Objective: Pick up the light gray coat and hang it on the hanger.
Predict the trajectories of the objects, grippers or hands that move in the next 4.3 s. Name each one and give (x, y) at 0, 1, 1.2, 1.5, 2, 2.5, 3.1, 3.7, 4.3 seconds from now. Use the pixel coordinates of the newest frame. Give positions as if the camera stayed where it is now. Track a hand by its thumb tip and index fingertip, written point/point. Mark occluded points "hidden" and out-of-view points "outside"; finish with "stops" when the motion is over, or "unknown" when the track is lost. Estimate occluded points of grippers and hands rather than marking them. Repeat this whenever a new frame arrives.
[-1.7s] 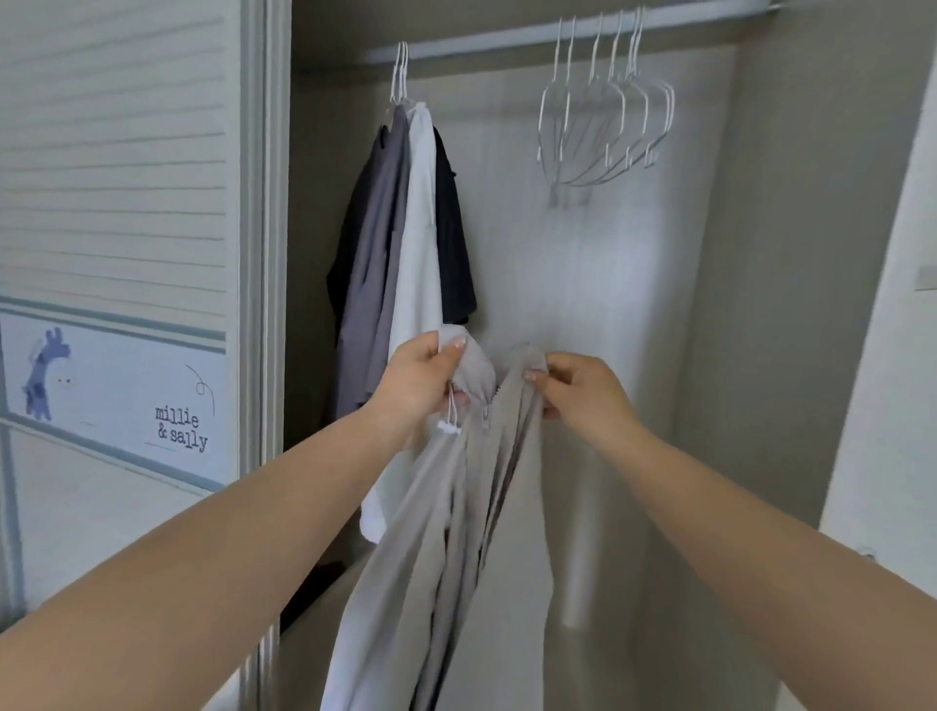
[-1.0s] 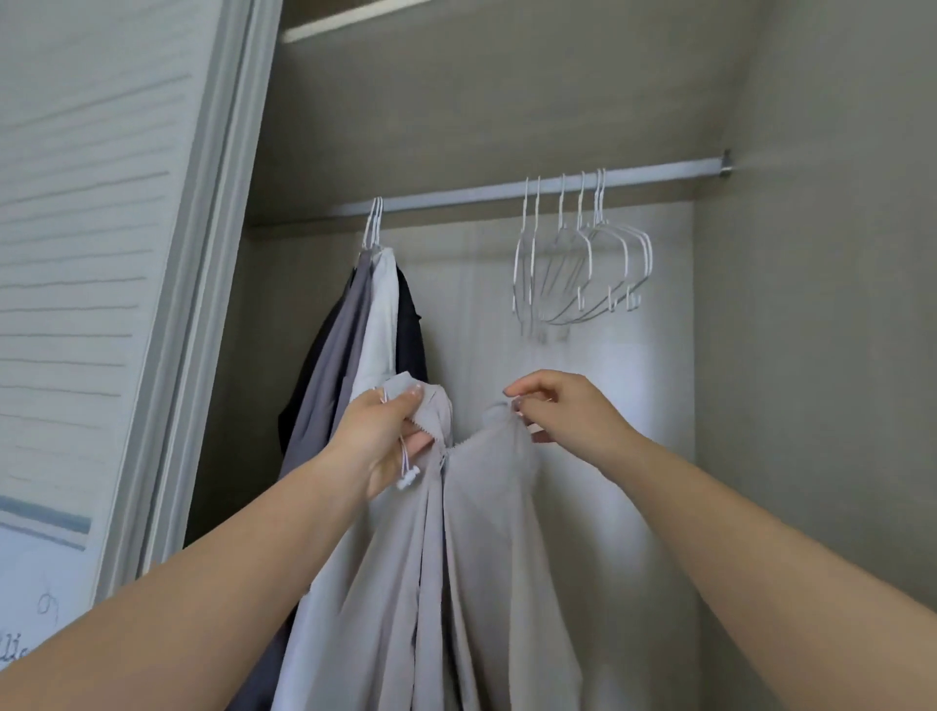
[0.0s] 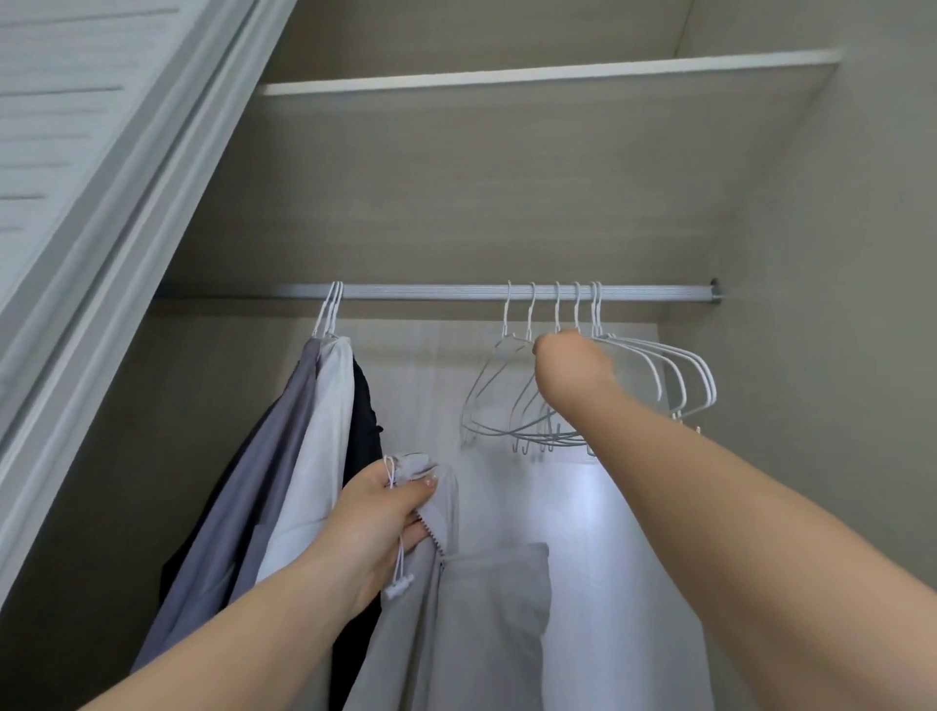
light gray hooded coat: (461, 616) (384, 668) outside outside outside outside outside outside outside
white wire hanger: (512, 384) (498, 410) (492, 452) (524, 546) (477, 677) (481, 634) (433, 693) (386, 643) (337, 686)
left hand: (434, 482)/(439, 466) (368, 485)/(367, 484) (331, 511)/(308, 523) (253, 582)/(229, 571) (254, 595)/(248, 596) (257, 618)/(250, 620) (305, 603)/(328, 613) (332, 529)/(336, 526) (253, 587)/(266, 584)
right hand: (569, 364)/(545, 353) (602, 353)/(568, 333) (639, 399)/(597, 379) (719, 463)/(656, 425) (632, 518)/(594, 515) (641, 516)/(594, 501) (602, 559)/(557, 550) outside outside

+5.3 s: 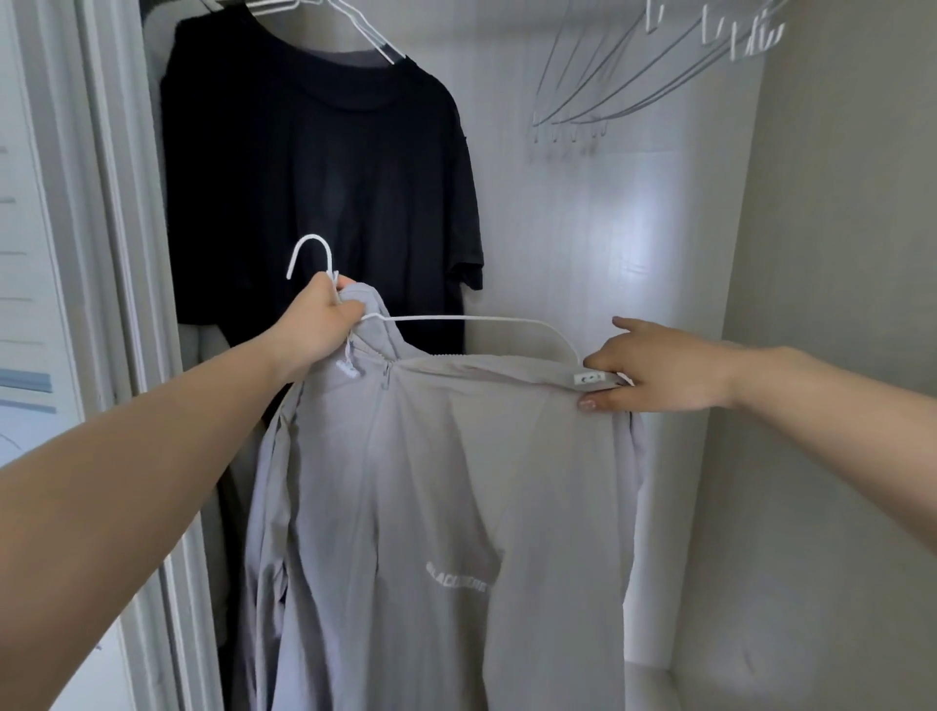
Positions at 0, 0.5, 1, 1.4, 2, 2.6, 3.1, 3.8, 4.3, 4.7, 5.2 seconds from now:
light gray hooded coat: (454, 520) (451, 527) (496, 519) (503, 506) (547, 499) (538, 434) (540, 370) (469, 195) (414, 194) (374, 194) (409, 313)
white wire hanger: (417, 330) (445, 358) (496, 305) (551, 313) (577, 270) (546, 174) (524, 112) outside outside outside outside
left hand: (353, 308)/(364, 317) (421, 329)/(424, 316) (457, 317)/(457, 340) (476, 326)/(467, 322) (446, 315)/(452, 267) (389, 207)/(392, 244) (437, 201)/(432, 173) (410, 7)/(447, 36) (401, 91)/(409, 68) (338, 103)/(345, 76) (303, 184)/(282, 161)
right hand: (575, 399)/(617, 393) (553, 354)/(537, 325) (575, 324)/(578, 344) (578, 310)/(578, 344) (582, 241)/(581, 283) (635, 215)/(672, 249) (582, 118)/(587, 143) outside outside/(408, 2) outside/(352, 17) (376, 101)/(383, 86)

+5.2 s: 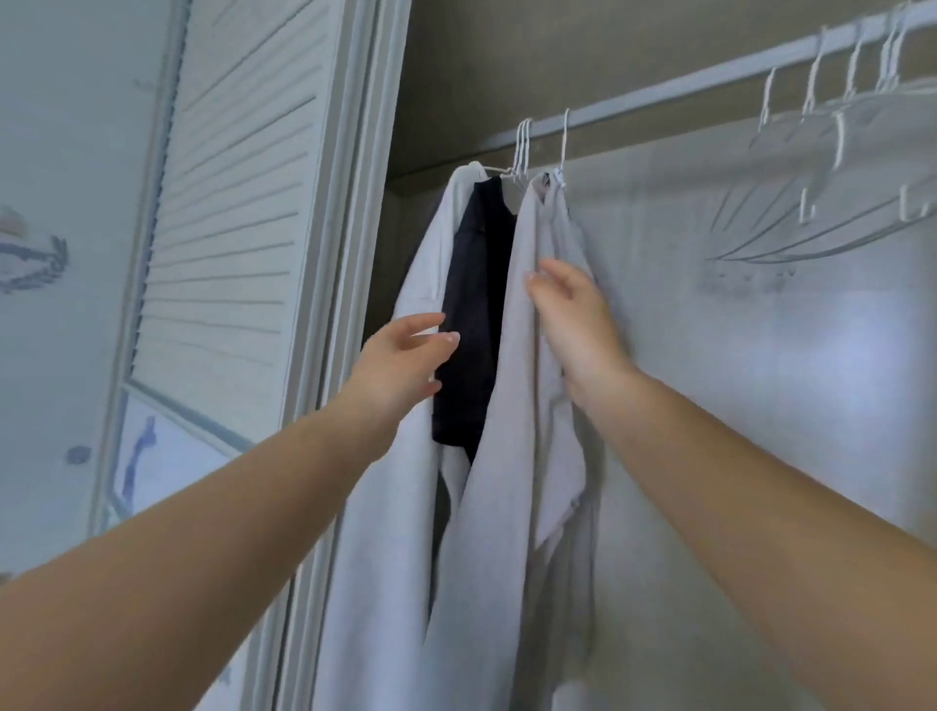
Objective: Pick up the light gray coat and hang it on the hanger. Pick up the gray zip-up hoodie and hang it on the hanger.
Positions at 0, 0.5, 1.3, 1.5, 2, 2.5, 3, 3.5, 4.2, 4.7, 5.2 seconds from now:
light gray hooded coat: (527, 454) outside stops
right hand: (526, 270)/(537, 254) outside unknown

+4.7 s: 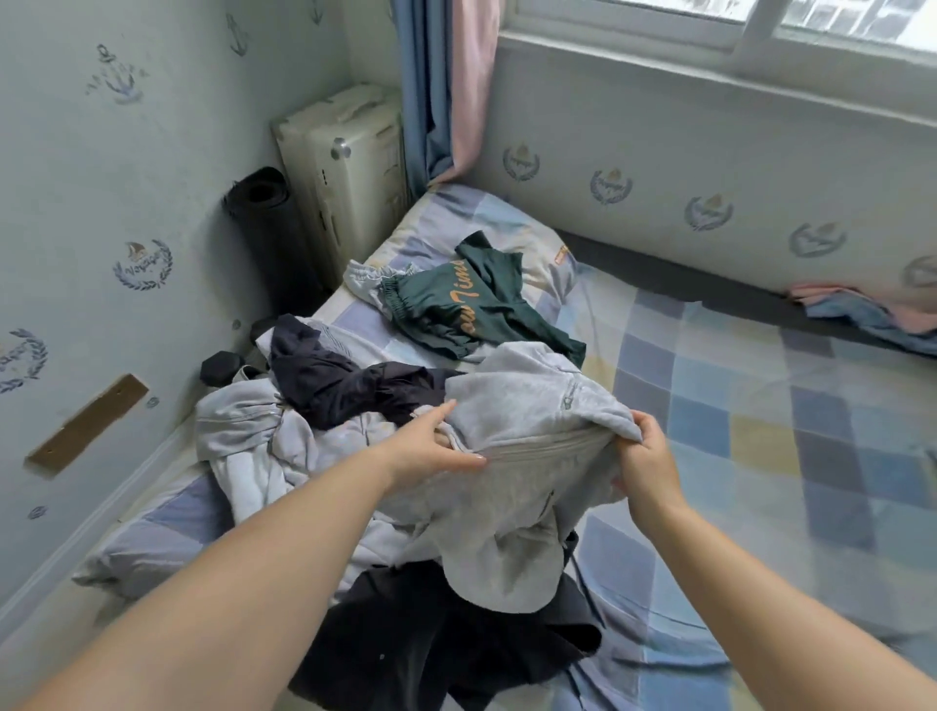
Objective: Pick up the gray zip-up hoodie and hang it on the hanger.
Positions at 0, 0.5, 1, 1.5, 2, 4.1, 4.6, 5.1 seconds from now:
gray zip-up hoodie: (520, 454) (773, 586) hidden hidden hidden hidden hidden hidden
left hand: (485, 466)/(453, 404) (608, 299)/(687, 297) outside outside unknown
right hand: (618, 427)/(608, 415) (658, 405)/(675, 317) outside unknown

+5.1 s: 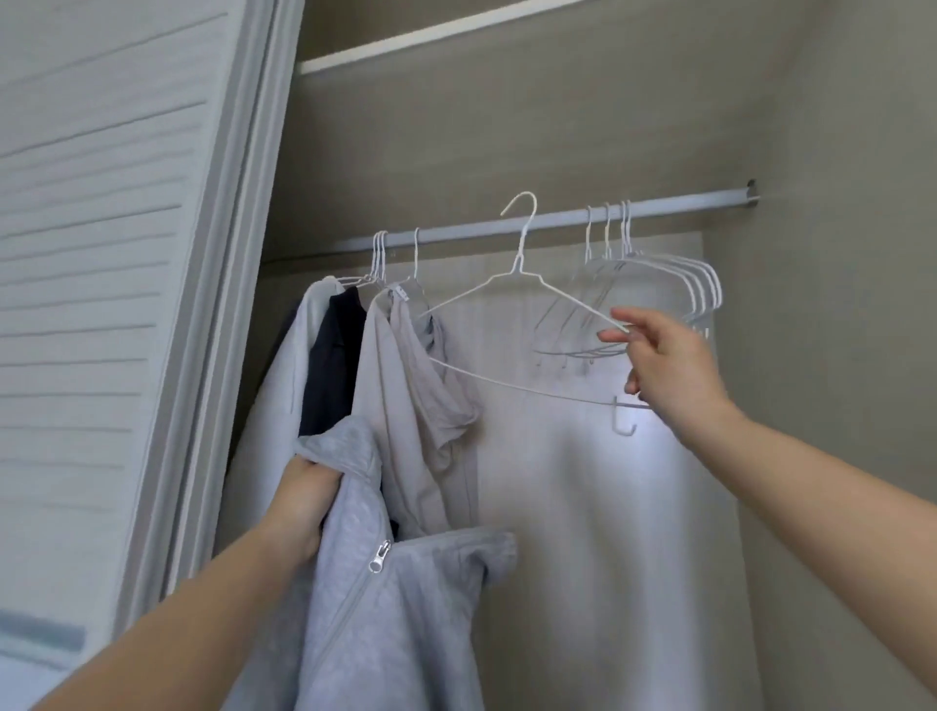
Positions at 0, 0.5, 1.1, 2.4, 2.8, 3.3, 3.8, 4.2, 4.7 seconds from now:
gray zip-up hoodie: (381, 594) outside (361, 701) outside outside outside outside outside outside
white wire hanger: (524, 334) (556, 382) (577, 383) (550, 501) (509, 502) (469, 490) (445, 532) (482, 594) (543, 552)
left hand: (345, 462)/(367, 467) (290, 481)/(308, 479) (343, 416)/(358, 405) (463, 453)/(489, 421) (423, 466)/(445, 432) (390, 475)/(405, 444) (382, 532)/(410, 504) (443, 595)/(469, 562) (492, 533)/(517, 484)
right hand: (638, 335)/(613, 308) (740, 405)/(701, 381) (856, 382)/(804, 352) (866, 512)/(701, 516) (648, 631)/(616, 559) outside (644, 627)/(647, 552) (643, 592)/(615, 557) (585, 562)/(569, 560)

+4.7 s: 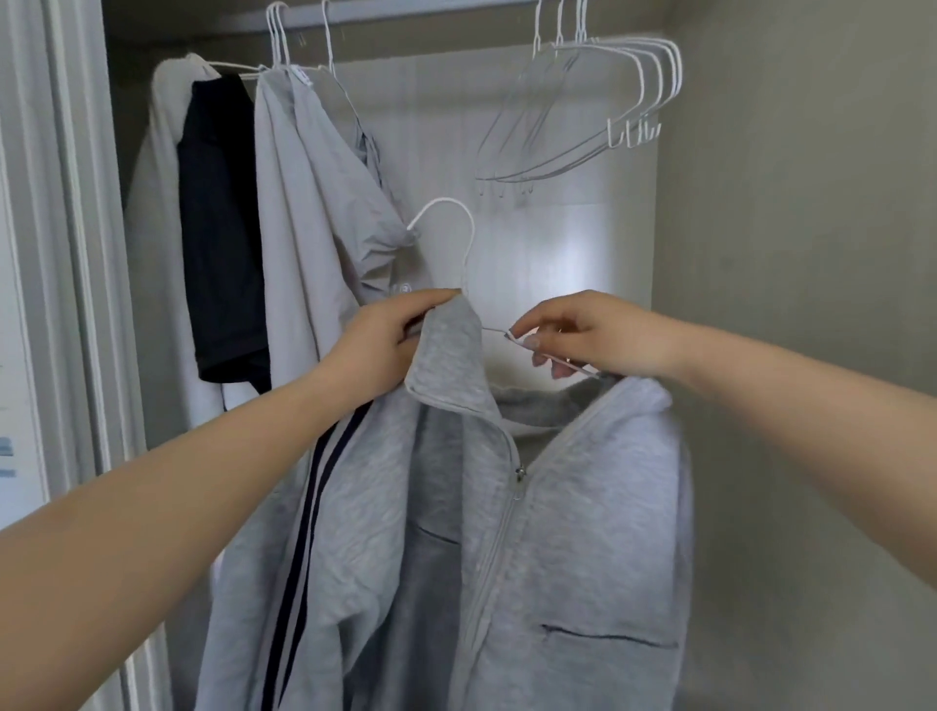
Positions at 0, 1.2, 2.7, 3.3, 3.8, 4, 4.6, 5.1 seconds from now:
gray zip-up hoodie: (468, 528) (560, 503) (502, 444) (572, 376) (466, 281) (443, 247) (396, 238) (388, 264)
white wire hanger: (483, 340) (548, 272) (502, 206) (519, 126) (460, 57) (427, 19) (394, 65) (384, 56)
left hand: (436, 331)/(459, 282) (403, 309)/(423, 325) (380, 232)/(383, 247) (426, 220)/(447, 234) (420, 119)/(406, 112) (419, 117)/(388, 82) (390, 170)/(368, 122) (353, 157)/(325, 114)
right hand: (521, 343)/(507, 343) (605, 258)/(591, 277) (599, 219)/(590, 202) (557, 132)/(556, 143) (440, 70)/(438, 80) (403, 31)/(410, 44) (378, 70)/(385, 87) (343, 58)/(376, 45)

